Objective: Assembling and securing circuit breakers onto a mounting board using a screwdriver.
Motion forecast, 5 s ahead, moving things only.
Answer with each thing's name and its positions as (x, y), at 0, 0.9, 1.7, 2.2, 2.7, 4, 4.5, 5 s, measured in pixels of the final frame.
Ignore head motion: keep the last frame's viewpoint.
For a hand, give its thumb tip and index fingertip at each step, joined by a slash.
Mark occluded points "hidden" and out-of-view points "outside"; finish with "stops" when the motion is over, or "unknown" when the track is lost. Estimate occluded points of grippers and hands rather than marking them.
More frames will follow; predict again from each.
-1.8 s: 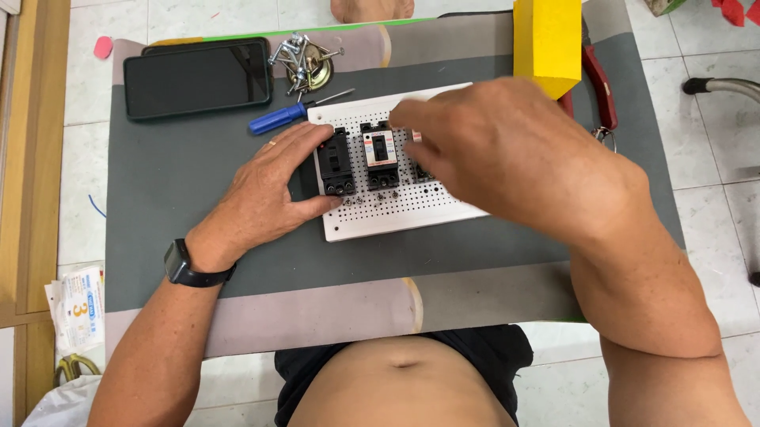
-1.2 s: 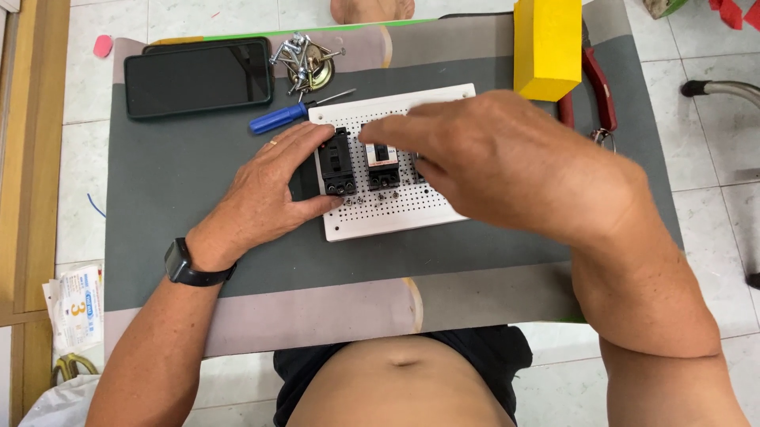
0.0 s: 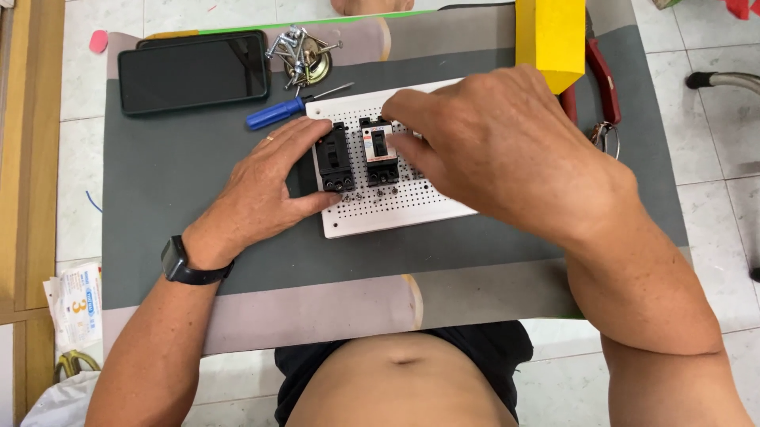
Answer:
dark blue-handled screwdriver: hidden hidden (426, 158) (438, 140) (443, 140) (434, 143) (423, 153) (440, 144)
right hand: (408, 128)/(434, 138) (436, 156)/(380, 131) (440, 168)/(389, 138) (420, 138)/(412, 112) (438, 149)/(404, 108) (423, 151)/(380, 107) (415, 159)/(373, 135) (428, 144)/(404, 118)

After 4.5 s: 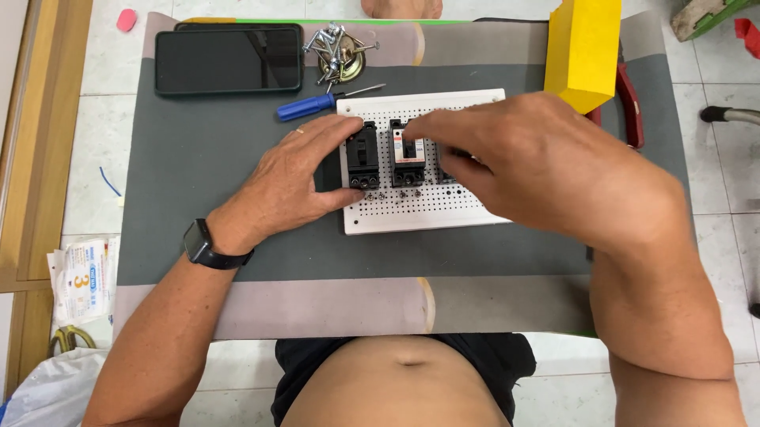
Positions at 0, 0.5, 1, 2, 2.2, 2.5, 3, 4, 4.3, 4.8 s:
dark blue-handled screwdriver: (462, 153) (476, 146) (474, 152) (478, 140) (476, 149) (476, 150) (475, 138) (469, 151) (476, 143) (473, 146)
right hand: (453, 159)/(415, 131) (463, 146)/(442, 118) (450, 152)/(449, 121) (467, 139)/(436, 90) (465, 150)/(435, 126) (471, 150)/(456, 136) (454, 133)/(455, 107) (472, 153)/(433, 125) (459, 136)/(448, 112) (467, 156)/(447, 123)

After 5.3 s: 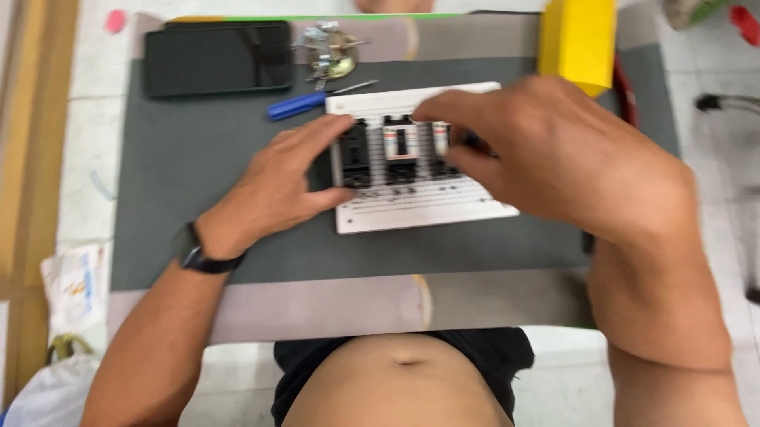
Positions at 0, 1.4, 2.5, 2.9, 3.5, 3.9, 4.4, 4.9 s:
dark blue-handled screwdriver: (471, 141) hidden hidden hidden hidden hidden hidden (432, 159)
left hand: (341, 199)/(348, 120) (344, 202)/(344, 120) (344, 200)/(346, 121) (347, 200)/(345, 120) (325, 213)/(319, 136) (245, 265)/(220, 185) (321, 214)/(311, 139) (324, 206)/(325, 130)
right hand: (466, 155)/(432, 113) (460, 134)/(414, 107) (454, 127)/(461, 125) (448, 133)/(460, 135) (413, 152)/(410, 122) (280, 186)/(287, 188) (401, 158)/(407, 153) (428, 176)/(384, 140)

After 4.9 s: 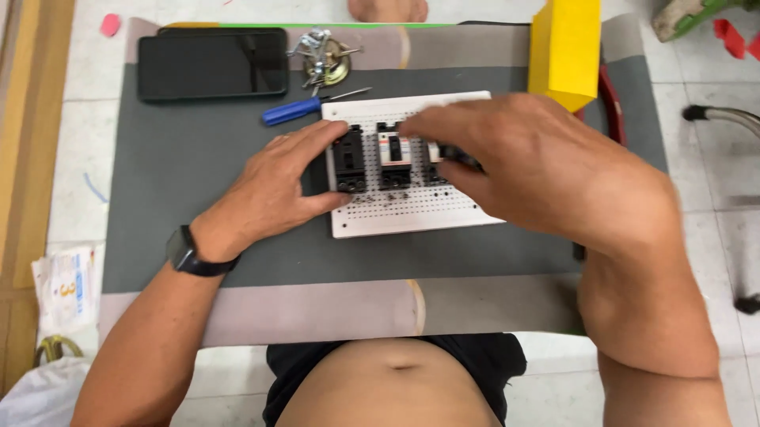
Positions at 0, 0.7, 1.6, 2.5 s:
dark blue-handled screwdriver: (457, 155) (475, 146) (471, 150) (468, 152)
right hand: (452, 172)/(411, 135) (463, 157)/(440, 121) (465, 168)/(425, 124) (439, 165)/(425, 128)

